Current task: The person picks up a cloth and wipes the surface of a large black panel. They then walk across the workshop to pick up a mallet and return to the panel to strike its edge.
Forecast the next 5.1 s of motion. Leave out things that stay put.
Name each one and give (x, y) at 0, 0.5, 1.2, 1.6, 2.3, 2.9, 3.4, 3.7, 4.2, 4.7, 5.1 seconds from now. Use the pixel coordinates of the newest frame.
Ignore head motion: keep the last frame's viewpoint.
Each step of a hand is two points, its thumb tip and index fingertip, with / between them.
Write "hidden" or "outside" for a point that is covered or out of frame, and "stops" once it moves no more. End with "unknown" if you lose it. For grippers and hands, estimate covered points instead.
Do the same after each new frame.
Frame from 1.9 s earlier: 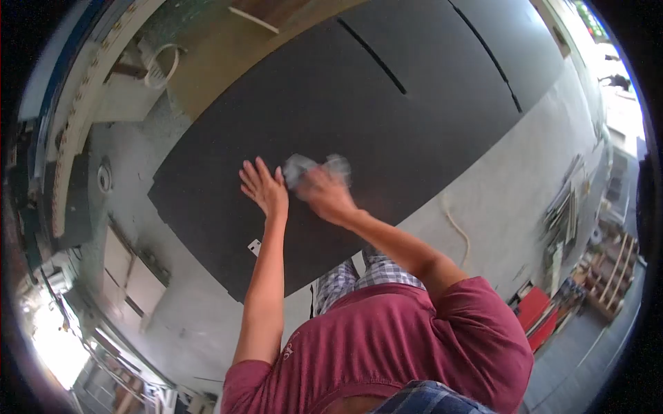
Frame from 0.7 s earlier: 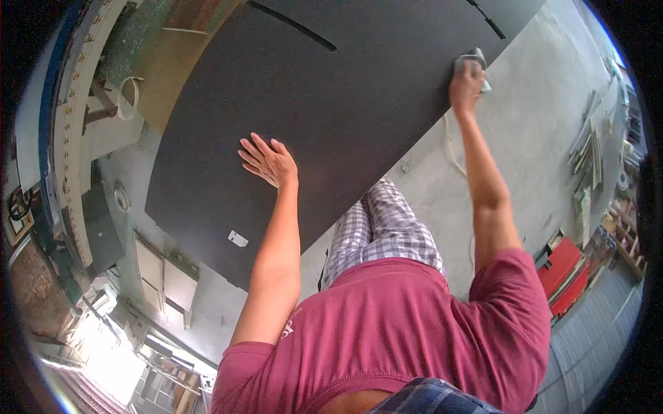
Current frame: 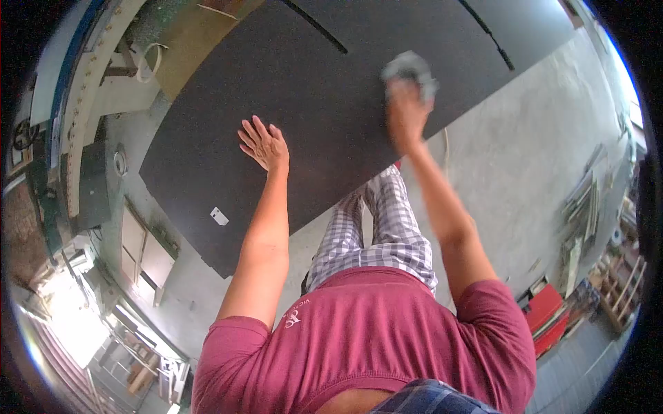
light blue-grey cloth: (409, 76) (501, 51) outside (313, 2) outside outside outside outside (498, 86) (522, 122) (410, 135)
right hand: (398, 103)/(396, 83) (487, 57)/(495, 45) (387, 5)/outside (328, 18)/(311, 10) outside outside outside outside (487, 110)/(493, 94) (514, 125)/(522, 115) (408, 143)/(406, 124)

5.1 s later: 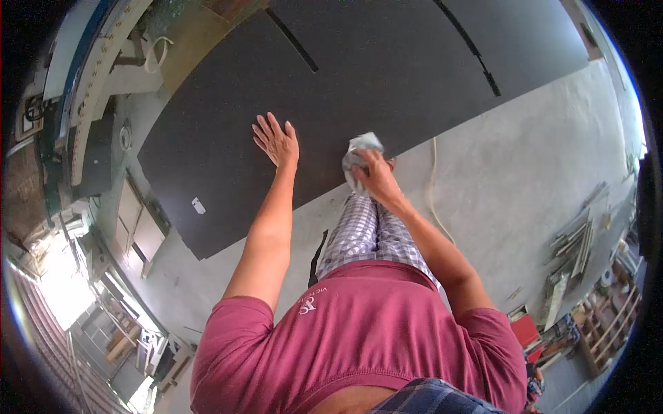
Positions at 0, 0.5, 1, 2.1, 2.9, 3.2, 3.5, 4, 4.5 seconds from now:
light blue-grey cloth: (363, 157) (405, 32) (299, 246) (263, 268) (200, 181) (285, 62) (214, 44) (173, 121) (188, 246)
left hand: (285, 124)/(266, 114) (277, 169)/(267, 162) (311, 255)/(308, 258) (257, 259)/(253, 265) (208, 174)/(207, 176) (285, 68)/(285, 63) (215, 49)/(222, 50) (175, 121)/(173, 118) (181, 244)/(179, 244)
right hand: (359, 165)/(360, 147) (398, 40)/(402, 23) (302, 247)/(285, 238) (378, 74)/(378, 56) (351, 75)/(353, 56) (352, 64)/(362, 48) stops

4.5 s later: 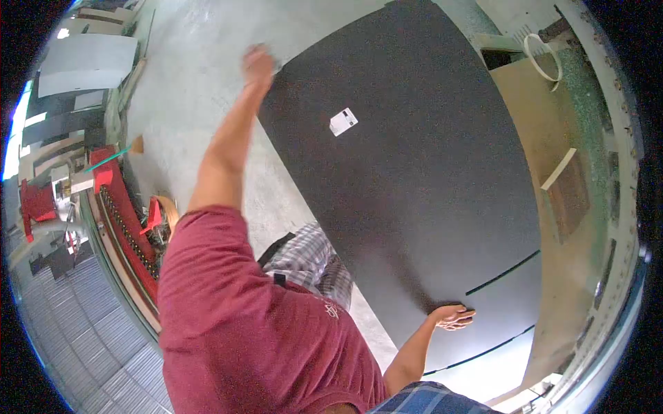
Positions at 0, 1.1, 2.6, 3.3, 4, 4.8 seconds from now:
light blue-grey cloth: (271, 66) (432, 201) (431, 383) (447, 376) (459, 370) (527, 310)
left hand: (275, 56)/(274, 49) (417, 217)/(430, 199) unknown
right hand: (467, 309)/(475, 312) (467, 311)/(477, 317) (430, 377)/(435, 384) (448, 366)/(456, 370) (455, 362)/(468, 365) (524, 300)/(535, 295)

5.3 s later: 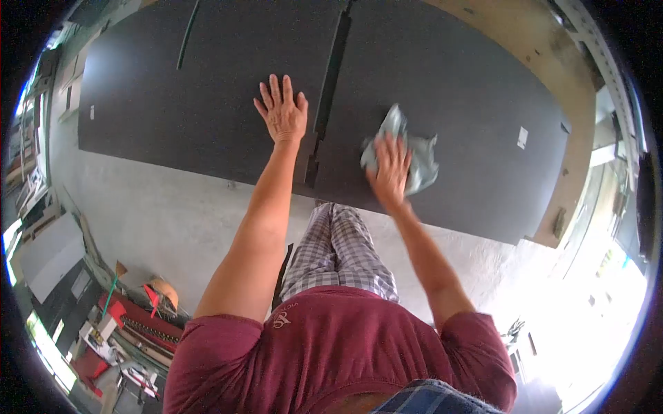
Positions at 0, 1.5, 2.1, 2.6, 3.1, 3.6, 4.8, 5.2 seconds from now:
light blue-grey cloth: (401, 155) (533, 107) (549, 130) (510, 236) (522, 207) (539, 144) (343, 63) (309, 131)
right hand: (372, 169)/(378, 139) (514, 82)/(531, 78) (535, 104)/(548, 98) (500, 231)/(515, 233) (509, 202)/(526, 195) (526, 125)/(541, 121) (316, 91)/(309, 58) (287, 162)/(276, 133)

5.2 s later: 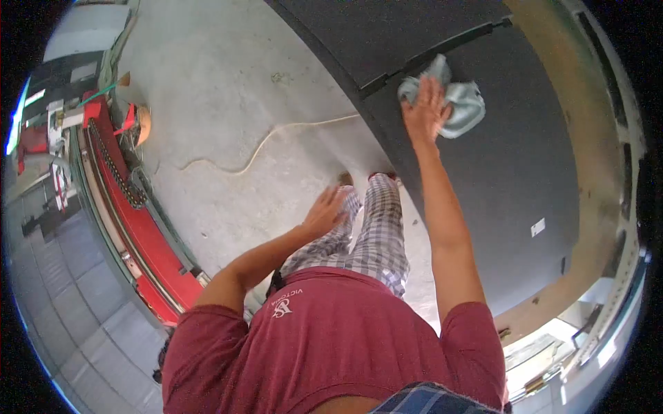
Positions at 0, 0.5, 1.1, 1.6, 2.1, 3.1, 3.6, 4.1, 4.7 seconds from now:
light blue-grey cloth: (445, 100) (478, 194) (457, 149) (486, 270) (474, 160) (541, 228) (505, 139) (505, 87) (427, 95)
left hand: (347, 214)/(347, 189) (321, 209)/(316, 199) (300, 198)/(297, 191) (320, 205)/(319, 201) (335, 243)/(327, 235) (442, 127)/(431, 106) (424, 114)/(413, 92) (428, 118)/(416, 97) (372, 163)/(379, 141)
right hand: (405, 102)/(425, 77) (449, 188)/(473, 176) (429, 143)/(448, 130) (486, 250)/(501, 258) (446, 164)/(463, 146) (536, 218)/(548, 218) (487, 149)/(495, 126) (483, 72)/(498, 65) (407, 103)/(411, 83)

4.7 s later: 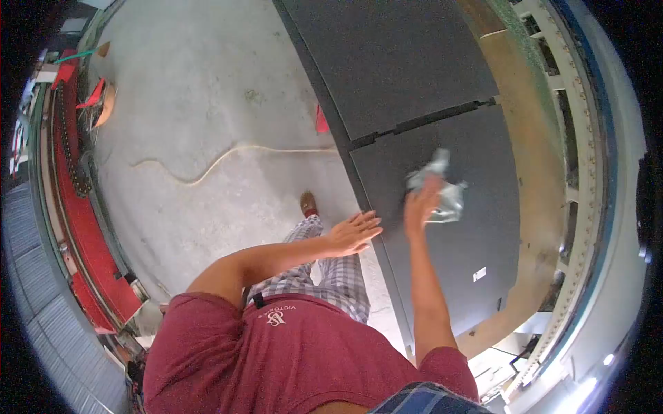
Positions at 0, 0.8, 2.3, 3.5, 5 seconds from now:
light blue-grey cloth: (438, 191) (411, 62) (399, 55) (429, 83) (395, 50)
left hand: (367, 245)/(380, 227) (349, 115)/(343, 97) (365, 131)/(369, 105) (230, 116)/(232, 104) (251, 93)/(250, 93)
right hand: (415, 191)/(428, 175) (392, 75)/(399, 57) (372, 74)/(384, 47) (389, 81)/(420, 64) (380, 82)/(385, 44)

